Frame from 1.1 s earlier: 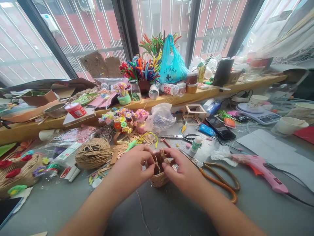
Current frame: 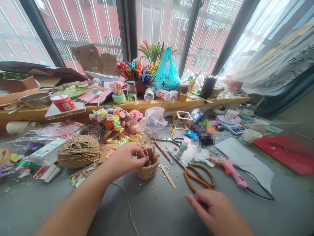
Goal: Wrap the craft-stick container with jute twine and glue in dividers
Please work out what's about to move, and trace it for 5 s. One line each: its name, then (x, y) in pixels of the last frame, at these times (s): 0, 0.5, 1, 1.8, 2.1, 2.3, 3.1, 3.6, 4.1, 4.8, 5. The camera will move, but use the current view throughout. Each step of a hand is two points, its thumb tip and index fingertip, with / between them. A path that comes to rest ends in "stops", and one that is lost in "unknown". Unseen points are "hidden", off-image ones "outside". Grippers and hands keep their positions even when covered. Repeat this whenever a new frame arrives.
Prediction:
pink hot glue gun: (228, 167) (228, 166) (234, 167) (239, 170) (243, 171) (245, 171) (212, 155) (173, 131) (166, 141) stops
left hand: (146, 159)/(143, 164) (147, 160)/(143, 165) (147, 160)/(142, 165) (147, 151)/(146, 139) (149, 153)/(149, 144) (148, 153)/(146, 150) (148, 153)/(146, 154) (145, 161)/(144, 162) (146, 164)/(146, 164) stops
right hand: (190, 192)/(202, 209) (232, 175)/(233, 170) (235, 178)/(236, 171) (231, 177)/(230, 176) unknown

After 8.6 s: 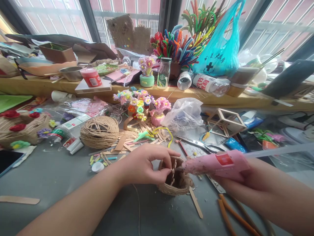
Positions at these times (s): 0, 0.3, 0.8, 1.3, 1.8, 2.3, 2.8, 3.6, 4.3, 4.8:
pink hot glue gun: (222, 164) (222, 168) (222, 168) (223, 167) (223, 169) (236, 175) (238, 172) (250, 172) hidden hidden
left hand: (167, 173)/(167, 176) (166, 172)/(168, 177) (167, 173)/(169, 178) (166, 173)/(168, 178) (167, 173)/(169, 177) (168, 174)/(172, 177) (171, 173)/(172, 177) (167, 150)/(166, 152) (164, 167)/(168, 135) (170, 200)/(178, 148)
right hand: (207, 176)/(188, 161) (210, 181)/(188, 165) (209, 177)/(187, 168) (209, 177)/(188, 166) (211, 179)/(187, 166) (224, 192)/(204, 164) (222, 187)/(200, 159) (225, 188)/(204, 159) unknown

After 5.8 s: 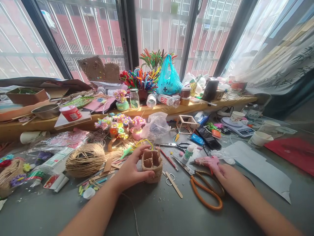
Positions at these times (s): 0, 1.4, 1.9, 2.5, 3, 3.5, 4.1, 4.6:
twine-wrapped craft-stick container: (152, 165) (149, 163) (149, 163) (142, 153) (131, 147) (132, 148) (137, 149) (137, 150)
pink hot glue gun: (210, 163) hidden hidden (209, 167) (179, 171) (182, 158) (179, 151) (177, 152)
small green bottle with white cap: (187, 154) (168, 143) stops
left hand: (153, 174)/(149, 148) (150, 170)/(145, 143) (151, 171)/(145, 142) (145, 155)/(140, 143) (132, 144)/(118, 134) (133, 146)/(120, 135) (138, 149)/(126, 136) (138, 149)/(126, 136)
right hand: (210, 165)/(216, 178) (166, 145)/(167, 143) (169, 148)/(169, 141) (216, 179)/(215, 176) (187, 185)/(185, 185) (190, 167)/(189, 166) (187, 157)/(186, 156) (185, 158)/(183, 156)

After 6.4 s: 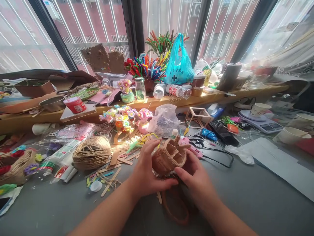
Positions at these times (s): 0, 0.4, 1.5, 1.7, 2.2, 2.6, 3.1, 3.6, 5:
twine-wrapped craft-stick container: (168, 157) (173, 162) (168, 148) (168, 147) (164, 146) (157, 138) (166, 149) (162, 144) (123, 126)
left hand: (174, 180)/(160, 142) (163, 163)/(165, 144) (155, 148)/(167, 147) (156, 146)/(167, 145) (157, 151)/(165, 147) (150, 145)/(160, 146) (164, 160)/(174, 155) (159, 155)/(168, 153) (116, 134)/(130, 131)
right hand: (173, 167)/(176, 149) (187, 157)/(177, 148) (180, 159)/(180, 147) (180, 160)/(180, 147) (182, 163)/(180, 158) (171, 174)/(170, 156) (179, 169)/(176, 158) (195, 153)/(192, 155) (182, 167)/(184, 168)

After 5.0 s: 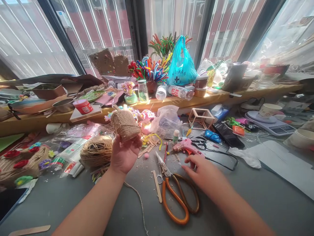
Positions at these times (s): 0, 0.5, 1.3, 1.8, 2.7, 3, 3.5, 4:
twine-wrapped craft-stick container: (126, 126) (134, 129) (137, 129) (139, 130) (139, 131) (129, 129) (138, 131) (154, 140)
large orange-handled scissors: (174, 189) (161, 197) (161, 199) (151, 208) (146, 206) stops
red pencil: (165, 153) (165, 153) (165, 157) (150, 162) stops
left hand: (119, 134)/(132, 131) (127, 136)/(144, 137) (131, 138)/(145, 138) (132, 138)/(145, 138) (144, 140)/(141, 138) (133, 135)/(134, 136) (140, 138)/(141, 137) (157, 151)/(156, 140)
right hand: (183, 167)/(185, 169) (170, 186)/(168, 188) (174, 174)/(163, 163) (161, 179)/(146, 173) (144, 221)/(152, 223) (158, 187)/(158, 185) (165, 168)/(165, 158) (172, 161)/(173, 166)

